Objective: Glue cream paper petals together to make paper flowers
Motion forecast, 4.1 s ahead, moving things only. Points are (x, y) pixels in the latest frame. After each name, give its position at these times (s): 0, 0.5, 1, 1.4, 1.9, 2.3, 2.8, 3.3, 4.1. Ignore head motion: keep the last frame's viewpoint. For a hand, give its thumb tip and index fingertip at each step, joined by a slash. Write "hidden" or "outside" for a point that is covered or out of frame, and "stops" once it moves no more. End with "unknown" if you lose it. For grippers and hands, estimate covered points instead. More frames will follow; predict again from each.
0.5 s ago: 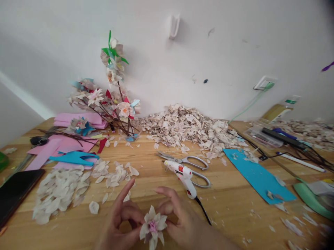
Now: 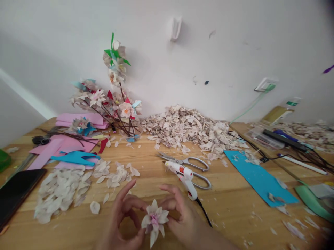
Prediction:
cream paper flower with pink center: (154, 220) (153, 218) (154, 215) (153, 216) (152, 211) (152, 207) (153, 211) (152, 206) (137, 208)
left hand: (145, 219)/(135, 182) (140, 216)/(136, 183) (135, 211)/(128, 184) (145, 216)/(139, 187) (145, 206)/(134, 181) (96, 170)/(85, 165) (95, 170)/(91, 160) (92, 171)/(91, 161) (88, 169)/(89, 159)
right hand: (164, 219)/(157, 189) (164, 217)/(158, 186) (165, 216)/(159, 185) (166, 216)/(158, 186) (165, 213)/(156, 184) (163, 206)/(155, 182) (164, 209)/(155, 180) (161, 207)/(155, 182) (156, 231)/(151, 183)

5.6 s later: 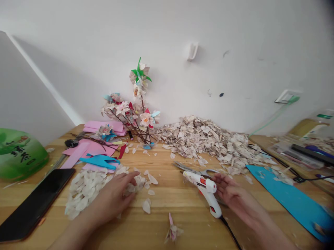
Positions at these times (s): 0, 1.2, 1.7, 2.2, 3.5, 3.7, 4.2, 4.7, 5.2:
white hot glue gun: (205, 187) (205, 187) (205, 187) (205, 187) (202, 183) (207, 195) (192, 209) stops
cream paper petal: hidden (150, 190) (150, 202) (151, 200) (150, 192) (151, 190) (152, 194) stops
left hand: (129, 192)/(139, 176) (143, 188)/(145, 176) (149, 196)/(147, 185) (152, 202)/(148, 189) (150, 191)/(143, 181) (152, 192)/(144, 180) (153, 194)/(146, 183) stops
right hand: (224, 191)/(215, 176) (150, 197)/(159, 179) (152, 210)/(155, 184) (154, 216)/(156, 187) (194, 188)/(193, 182) (194, 199)/(189, 194) (181, 219)/(181, 218) (180, 216)/(178, 215) (180, 220)/(176, 216)

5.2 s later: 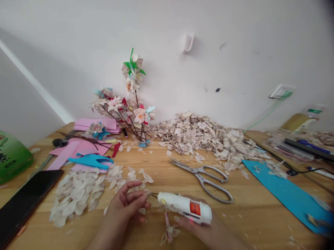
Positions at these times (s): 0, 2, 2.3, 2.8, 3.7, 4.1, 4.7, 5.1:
cream paper flower with pink center: (169, 231) (169, 231) (169, 231) (173, 231) (174, 218) (178, 212) (178, 215) (175, 219)
white hot glue gun: (186, 208) (190, 182) (192, 182) stops
cream paper petal: (146, 194) (146, 193) (146, 193) (145, 193) (148, 196) (153, 204) (156, 210) (148, 197)
left hand: (149, 193)/(140, 183) (148, 195)/(141, 182) (147, 193)/(140, 181) (147, 194)/(139, 181) (148, 196)/(142, 183) (155, 205)/(146, 190) (157, 210)/(150, 194) (148, 199)/(141, 186)
right hand: (176, 220)/(172, 215) (184, 185)/(187, 180) (197, 184)/(209, 164) (180, 219)/(160, 204) (177, 218)/(174, 190) (178, 214)/(182, 190) (178, 215)/(183, 195) (181, 218)/(181, 200)

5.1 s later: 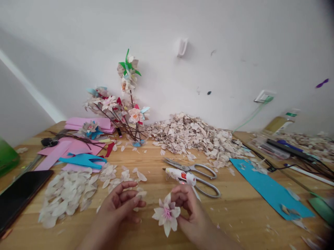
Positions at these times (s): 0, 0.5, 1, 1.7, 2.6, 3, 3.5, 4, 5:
cream paper flower with pink center: (167, 214) (165, 212) (169, 215) (166, 223) (165, 222) (165, 218) (159, 204) (155, 208) (154, 212)
cream paper petal: (141, 194) (141, 194) (148, 207) (153, 224) (152, 223) (152, 222) (152, 214) (148, 218) (149, 228)
left hand: (141, 195)/(135, 184) (141, 194)/(136, 184) (148, 206)/(142, 192) (158, 224)/(151, 205) (151, 212)/(150, 201) (150, 211)/(150, 198) (158, 218)/(143, 188) (161, 211)/(144, 187) (163, 222)/(144, 185)
right hand: (172, 213)/(173, 195) (169, 211)/(171, 192) (169, 211)/(174, 190) (167, 218)/(171, 194) (168, 216)/(166, 196) (167, 219)/(166, 195) (162, 222)/(167, 194) (158, 231)/(165, 197) (157, 231)/(166, 197)

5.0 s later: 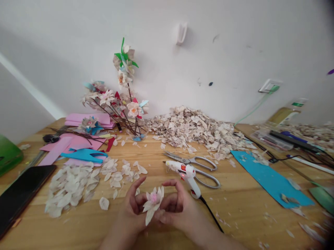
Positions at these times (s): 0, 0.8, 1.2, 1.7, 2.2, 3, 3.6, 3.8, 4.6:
cream paper flower with pink center: (154, 202) (156, 203) (156, 215) (157, 217) (154, 215) (150, 207) (144, 198) (150, 194) (150, 194)
cream paper petal: (149, 217) (156, 215) (166, 229) (163, 230) (157, 228) hidden hidden hidden hidden
left hand: (162, 211)/(144, 177) (162, 217)/(146, 176) (166, 220)/(143, 176) (161, 217)/(140, 175) (161, 212)/(145, 179) (112, 186)/(121, 177) (112, 181)/(119, 173) (109, 182)/(116, 172) (114, 176)/(118, 158)
right hand: (156, 219)/(165, 188) (160, 221)/(161, 191) (159, 238)/(158, 195) (155, 225)/(162, 188) (161, 217)/(162, 185) (167, 201)/(159, 182) (166, 202)/(157, 183) (168, 202)/(159, 183) (177, 204)/(162, 182)

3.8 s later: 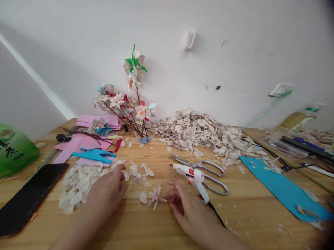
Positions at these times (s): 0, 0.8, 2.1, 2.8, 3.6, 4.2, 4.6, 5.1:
white hot glue gun: (192, 177) (192, 177) (192, 177) (192, 177) (192, 177) (192, 177) (190, 176) (193, 195)
cream paper petal: hidden hidden hidden (136, 183) (165, 204) (146, 182) (150, 189) (152, 191)
left hand: (118, 182)/(125, 172) (123, 177)/(127, 159) (118, 193)/(138, 173) (137, 184)/(131, 160) (163, 207)/(152, 178) (146, 182)/(137, 167) (150, 190)/(140, 170) (151, 191)/(140, 171)
right hand: (176, 206)/(166, 185) (184, 208)/(170, 185) (190, 194)/(193, 171) (185, 197)/(186, 176) (169, 207)/(177, 181) (207, 178)/(212, 157) (188, 186)/(187, 179) (183, 205)/(176, 198)

